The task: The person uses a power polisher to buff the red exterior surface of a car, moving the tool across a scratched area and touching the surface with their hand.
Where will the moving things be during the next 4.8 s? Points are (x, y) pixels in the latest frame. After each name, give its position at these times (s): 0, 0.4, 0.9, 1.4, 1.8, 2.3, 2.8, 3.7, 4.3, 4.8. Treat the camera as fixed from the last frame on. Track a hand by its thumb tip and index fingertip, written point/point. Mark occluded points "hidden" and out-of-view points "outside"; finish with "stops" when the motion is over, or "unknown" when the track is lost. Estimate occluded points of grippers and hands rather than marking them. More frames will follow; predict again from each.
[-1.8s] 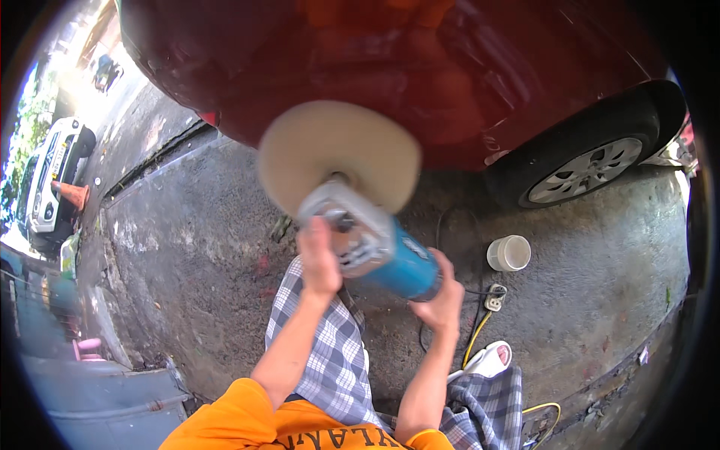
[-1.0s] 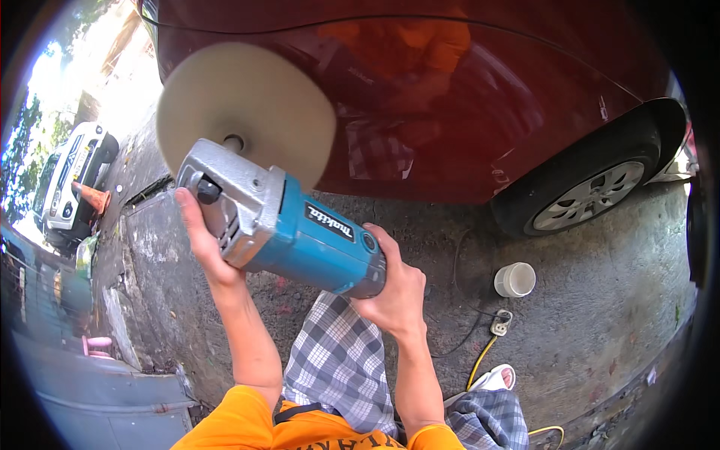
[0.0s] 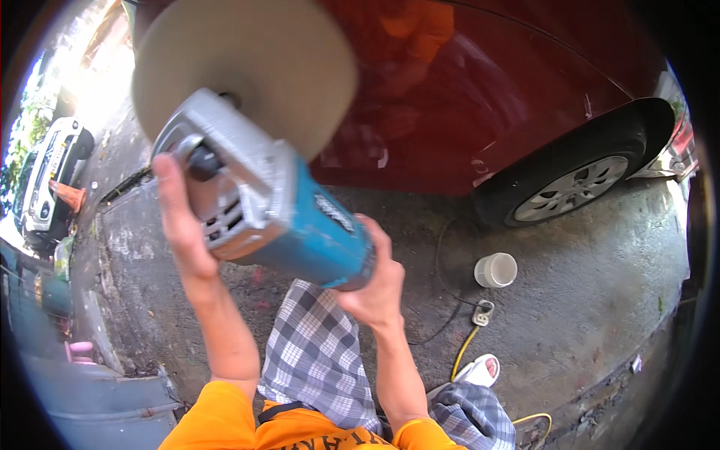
blue and silver power polisher with round pad: (257, 189) (311, 244) (432, 255) (325, 236) (322, 231) (359, 238) (352, 233) (377, 229) (290, 219) (389, 237)
left hand: (159, 176)/(183, 143) (267, 240)/(280, 226) (406, 248)/(413, 237) (278, 237)/(302, 222) (264, 231)/(291, 216) (313, 233)/(339, 221) (307, 230)/(331, 218) (330, 236)/(356, 217) (246, 221)/(268, 205) (334, 226)/(364, 224)
right hand: (333, 276)/(365, 218) (368, 295)/(381, 256) (443, 298)/(468, 271) (389, 264)/(389, 234) (387, 266)/(387, 233) (426, 269)/(423, 237) (418, 253)/(410, 224) (438, 224)/(431, 200) (364, 232)/(353, 205) (422, 280)/(435, 252)

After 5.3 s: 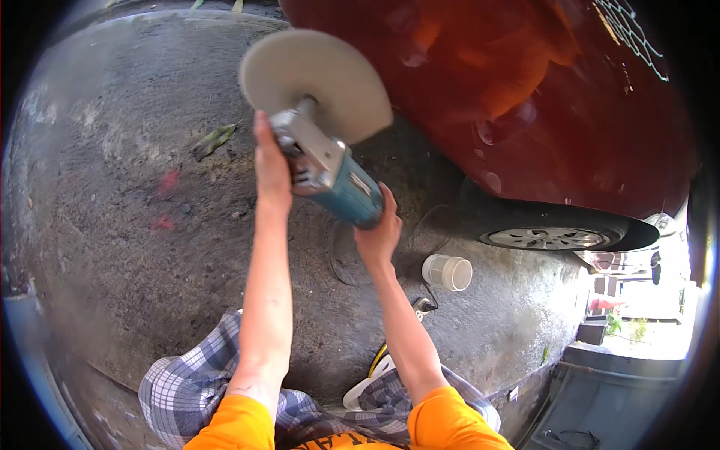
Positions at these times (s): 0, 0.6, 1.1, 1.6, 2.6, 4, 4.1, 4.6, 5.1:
blue and silver power polisher with round pad: (318, 155) (398, 203) (370, 182) (312, 86) (339, 169) (423, 205) (426, 206) (290, 126) (382, 203)
left hand: (263, 114)/(295, 118) (432, 178)/(394, 185) (375, 164)/(378, 162) (256, 14)/(288, 18) (288, 137)/(314, 130) (416, 189)/(406, 178) (420, 191)/(408, 179) (220, 96)/(256, 87) (354, 184)/(374, 182)
right hand: (363, 220)/(386, 186) (334, 255)/(377, 235) (330, 247)/(376, 225) (307, 226)/(364, 177) (363, 253)/(398, 218) (365, 265)/(415, 246) (363, 266)/(414, 247) (326, 218)/(365, 177) (386, 274)/(421, 249)

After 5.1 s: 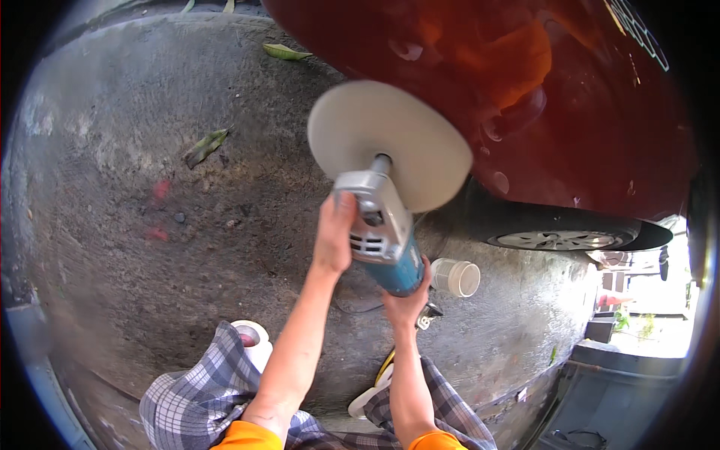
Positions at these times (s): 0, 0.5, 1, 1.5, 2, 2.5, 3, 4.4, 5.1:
blue and silver power polisher with round pad: (380, 208) (335, 159) (380, 175) (282, 128) (357, 193) (434, 215) (287, 104) (442, 220) (509, 99)
left hand: (346, 191)/(369, 186) (277, 128)/(309, 116) (366, 158)/(364, 155) (201, 93)/(240, 86) (317, 169)/(341, 162) (447, 219)/(441, 191) (239, 25)/(266, 35) (481, 233)/(465, 210) unknown
right hand: (388, 281)/(425, 254) (352, 244)/(399, 210) (353, 258)/(404, 234) (313, 230)/(361, 189) (370, 269)/(408, 239) (377, 275)/(424, 255) (284, 267)/(333, 209) (384, 277)/(427, 254) (380, 255)/(449, 196)

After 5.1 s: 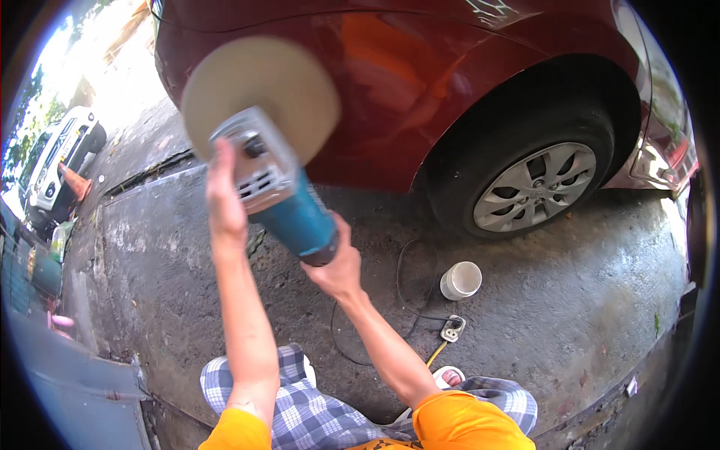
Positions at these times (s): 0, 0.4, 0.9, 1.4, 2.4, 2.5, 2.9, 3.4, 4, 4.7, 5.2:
blue and silver power polisher with round pad: (268, 163) (234, 158) (326, 211) (357, 173) (353, 237) (365, 225) (318, 155) (337, 154) (263, 154) (491, 148) (270, 160)
left hand: (213, 142)/(240, 132) (188, 132)/(212, 123) (300, 199)/(314, 190) (330, 142)/(349, 140) (316, 228)/(334, 218) (325, 210)/(344, 202) (261, 149)/(287, 129) (267, 164)/(296, 145) (203, 156)/(232, 136) (447, 118)/(459, 116) (210, 156)/(240, 136)
right hand: (304, 257)/(334, 211) (288, 246)/(307, 197) (350, 281)/(376, 243) (366, 271)/(401, 225) (386, 296)/(405, 262) (386, 293)/(414, 259) (340, 259)/(375, 214) (407, 279)/(437, 216) (345, 255)/(367, 194) (491, 306)/(533, 243) (360, 266)/(383, 204)

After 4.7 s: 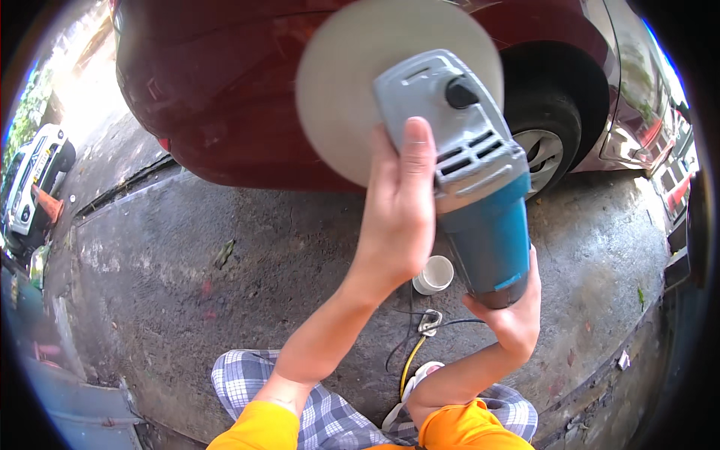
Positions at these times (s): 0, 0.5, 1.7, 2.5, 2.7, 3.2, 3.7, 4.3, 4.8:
blue and silver power polisher with round pad: (452, 141) (233, 170) (234, 219) (203, 213) (213, 196) (158, 176) (306, 162) (203, 211) (296, 212)
left hand: (399, 114)/(416, 111) (174, 170)/(204, 147) (194, 217)/(218, 205) (168, 214)/(193, 197) (170, 202)/(194, 183) (118, 182)/(139, 162) (251, 143)/(272, 148) (163, 210)/(185, 197) (260, 186)/(281, 184)
right hand: (467, 298)/(505, 232) (331, 269)/(349, 205) (287, 295)/(304, 253) (278, 277)/(285, 229) (284, 269)/(296, 219) (234, 238)/(238, 185) (276, 267)/(316, 235) (258, 282)/(270, 237) (283, 300)/(321, 269)

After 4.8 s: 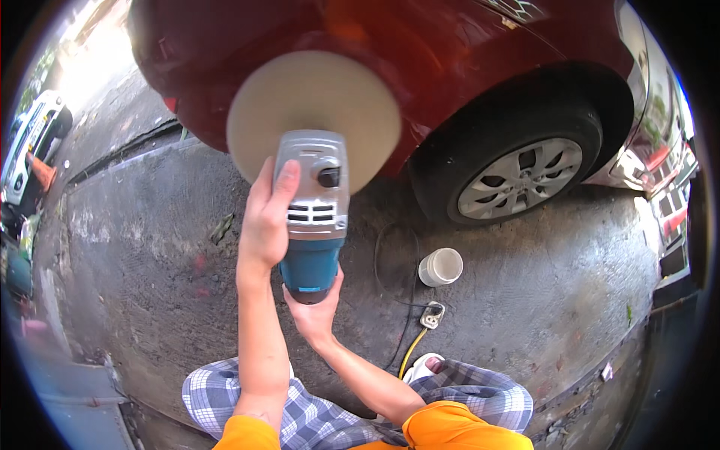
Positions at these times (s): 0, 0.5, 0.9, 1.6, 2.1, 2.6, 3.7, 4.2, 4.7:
blue and silver power polisher with round pad: (314, 191) (322, 193) (210, 223) (164, 267) (165, 236) (172, 224) (181, 221) stops
left hand: (284, 158)/(304, 159) (302, 161)/(321, 157) (172, 200)/(185, 189) (119, 257)/(135, 245) (131, 221)/(144, 215) (143, 218)/(153, 216) (157, 213)/(172, 215) (156, 215)/(171, 217) (161, 212)/(176, 213)
right hand: (286, 286)/(329, 255) (296, 288)/(343, 257) (259, 296)/(273, 250) (424, 266)/(461, 250) (442, 282)/(459, 245) (416, 229)/(443, 224) (291, 180)/(325, 175) (392, 200)/(400, 193) (307, 181)/(361, 162)

